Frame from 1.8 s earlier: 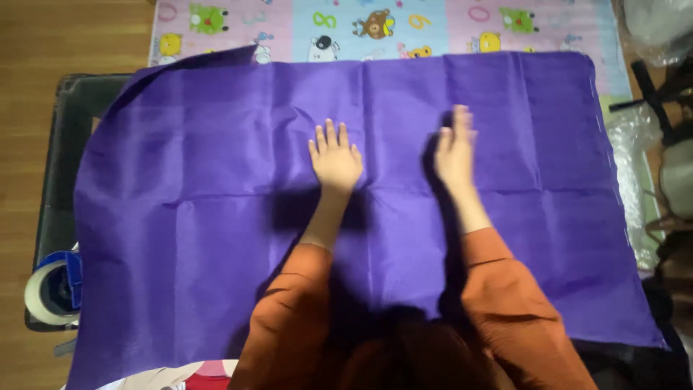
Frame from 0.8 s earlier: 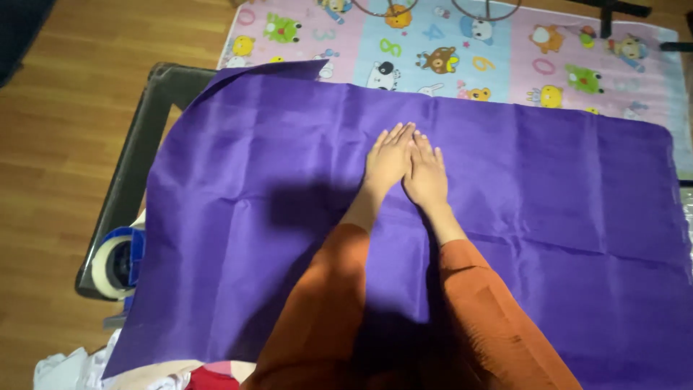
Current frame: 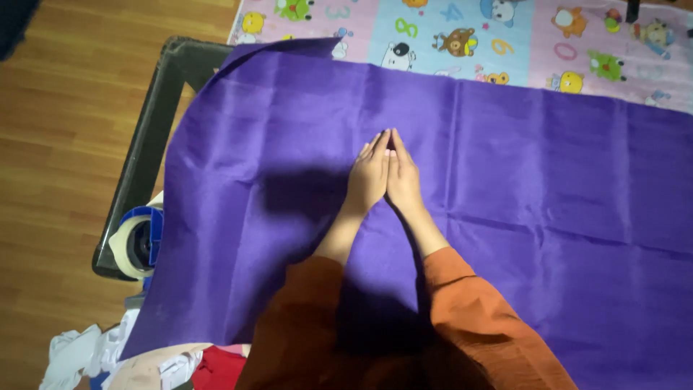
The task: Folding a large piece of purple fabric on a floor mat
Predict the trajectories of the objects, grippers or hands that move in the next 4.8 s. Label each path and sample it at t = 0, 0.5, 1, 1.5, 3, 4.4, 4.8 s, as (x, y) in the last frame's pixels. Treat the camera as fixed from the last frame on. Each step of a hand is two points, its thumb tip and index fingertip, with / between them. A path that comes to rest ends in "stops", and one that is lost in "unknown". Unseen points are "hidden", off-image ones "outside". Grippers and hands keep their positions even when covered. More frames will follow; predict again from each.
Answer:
large purple fabric: (446, 219) (446, 219) (446, 219) (446, 219) (445, 195) (452, 212) (452, 212)
left hand: (388, 152)/(388, 127) (294, 149)/(279, 126) (297, 154)/(281, 131) (311, 153)/(303, 131) (239, 51)/(225, 34) (319, 121)/(314, 101) (251, 134)/(232, 113)
right hand: (393, 152)/(396, 127) (436, 163)/(451, 139) (347, 151)/(350, 125) (334, 172)/(332, 143) (335, 180)/(331, 151) (330, 126)/(328, 105) (413, 149)/(423, 124)

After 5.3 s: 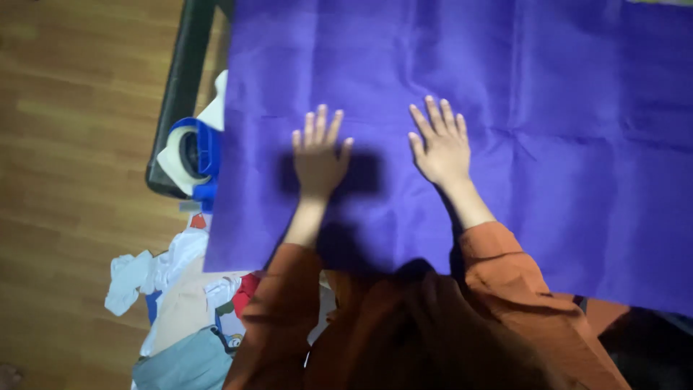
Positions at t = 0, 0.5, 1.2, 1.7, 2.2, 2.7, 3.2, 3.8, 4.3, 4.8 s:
large purple fabric: (507, 135) (507, 135) (496, 108) (491, 100) (509, 99) (514, 92) (470, 20) (496, 48) (508, 76) (528, 83)
left hand: (352, 141)/(341, 110) (290, 141)/(273, 116) (264, 211)/(261, 213) (237, 169)/(224, 147) (273, 149)/(284, 139) (287, 184)/(287, 158) (265, 155)/(257, 153) (282, 136)/(248, 126) (320, 134)/(298, 117) (422, 154)/(417, 112)
right hand: (413, 134)/(414, 105) (328, 162)/(312, 132) (296, 183)/(277, 156) (313, 172)/(310, 175) (325, 200)/(325, 197) (368, 176)/(337, 182) (302, 16)/(294, 13) (306, 76)/(308, 64) (370, 85)/(371, 33) (456, 95)/(465, 92)

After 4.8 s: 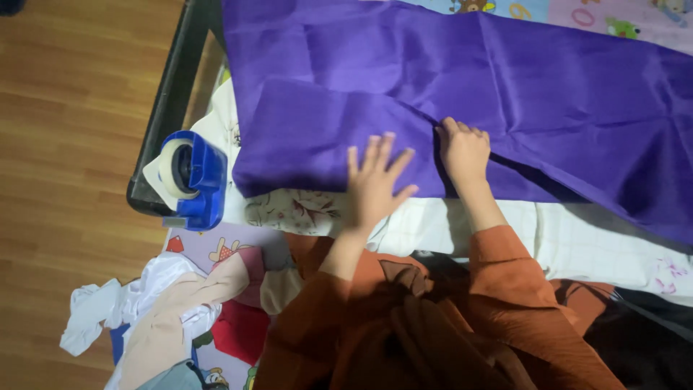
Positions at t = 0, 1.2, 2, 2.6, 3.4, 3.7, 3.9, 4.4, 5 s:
large purple fabric: (498, 125) (493, 115) (496, 99) (497, 131) (488, 121) (482, 115) (487, 109) (489, 94) (495, 103)
left hand: (411, 184)/(407, 146) (406, 114)/(404, 109) (479, 174)/(492, 164) (459, 217)/(483, 198) (479, 157)/(491, 111) (451, 128)/(455, 114) (451, 111)/(452, 96) (446, 99)/(444, 86) (525, 173)/(551, 149)
right hand: (439, 132)/(446, 129) (457, 142)/(467, 125) (498, 120)/(489, 104) (481, 158)/(476, 150) (540, 145)/(516, 128) (549, 139)/(529, 120) (603, 94)/(607, 91) (669, 96)/(675, 94) (615, 137)/(673, 132)

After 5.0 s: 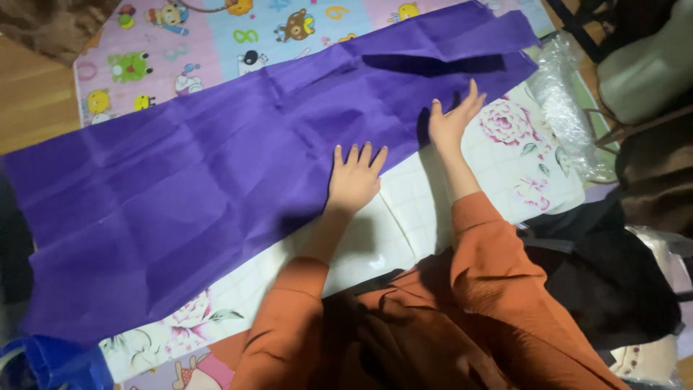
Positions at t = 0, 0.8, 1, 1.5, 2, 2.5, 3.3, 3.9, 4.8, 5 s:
large purple fabric: (298, 146) (297, 144) (295, 143) (311, 157) (317, 174) (306, 168) stops
left hand: (376, 177)/(382, 148) (370, 174)/(373, 159) (383, 182)/(381, 149) (398, 209)/(418, 190) (435, 232)/(445, 200) (455, 199)/(454, 170) (467, 168)/(463, 139) (467, 169)/(463, 140) (365, 178)/(355, 152) (370, 210)/(362, 185)
right hand: (436, 102)/(471, 80) (444, 94)/(442, 104) (441, 105)/(439, 114) (501, 155)/(498, 160) (546, 178)/(590, 176) (488, 161)/(484, 136) (483, 116)/(479, 94) (463, 113)/(458, 90) (427, 162)/(427, 134) (379, 203)/(375, 177)

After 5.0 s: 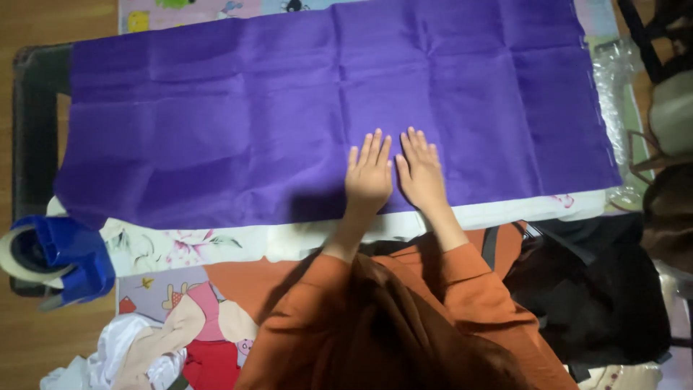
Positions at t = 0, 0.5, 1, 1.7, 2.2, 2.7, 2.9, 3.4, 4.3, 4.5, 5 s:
large purple fabric: (341, 108) (341, 108) (339, 110) (331, 122) (330, 118) (339, 122) (337, 125) (351, 123) (344, 127) (346, 123) (349, 121)
left hand: (390, 163)/(388, 135) (339, 177)/(335, 158) (123, 213)/(107, 235) (135, 214)/(124, 208) (156, 246)/(139, 244) (166, 271)/(168, 269) (178, 288)/(179, 323) (268, 191)/(251, 171) (208, 248)/(193, 252) (195, 249)/(192, 276) (185, 254)/(172, 246)
right hand: (401, 155)/(402, 130) (347, 172)/(341, 143) (326, 188)/(322, 160) (299, 201)/(293, 169) (297, 251)/(271, 214) (341, 247)/(316, 247) (321, 266)/(314, 257) (285, 176)/(276, 152) (242, 288)/(222, 240) (238, 284)/(218, 239) (247, 250)/(228, 239)

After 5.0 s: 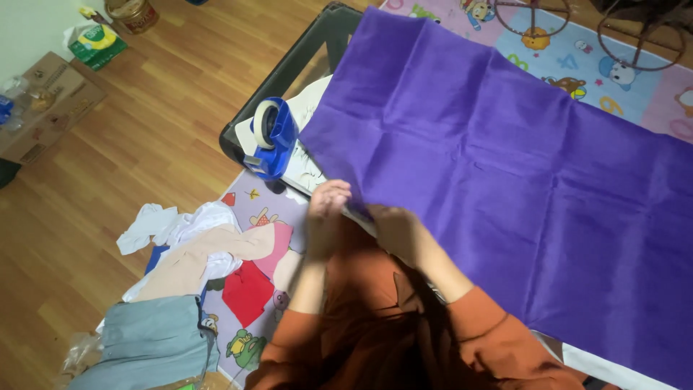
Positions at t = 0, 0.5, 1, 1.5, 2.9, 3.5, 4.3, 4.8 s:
large purple fabric: (550, 193) (542, 185) (481, 128) (479, 116) (505, 130) (510, 128) (518, 131) (499, 146)
left hand: (342, 195)/(337, 183) (342, 202)/(335, 179) (329, 177)/(327, 179) (328, 183)/(324, 186) (359, 173)/(348, 150) (381, 188)/(389, 176) (422, 192)/(430, 172) (393, 217)/(408, 200)
right hand: (375, 226)/(367, 208) (452, 238)/(406, 223) (460, 65)/(437, 42) (398, 60)/(398, 57) (385, 137)/(387, 114) (403, 199)/(397, 153) (438, 201)/(440, 167) (470, 205)/(461, 174)

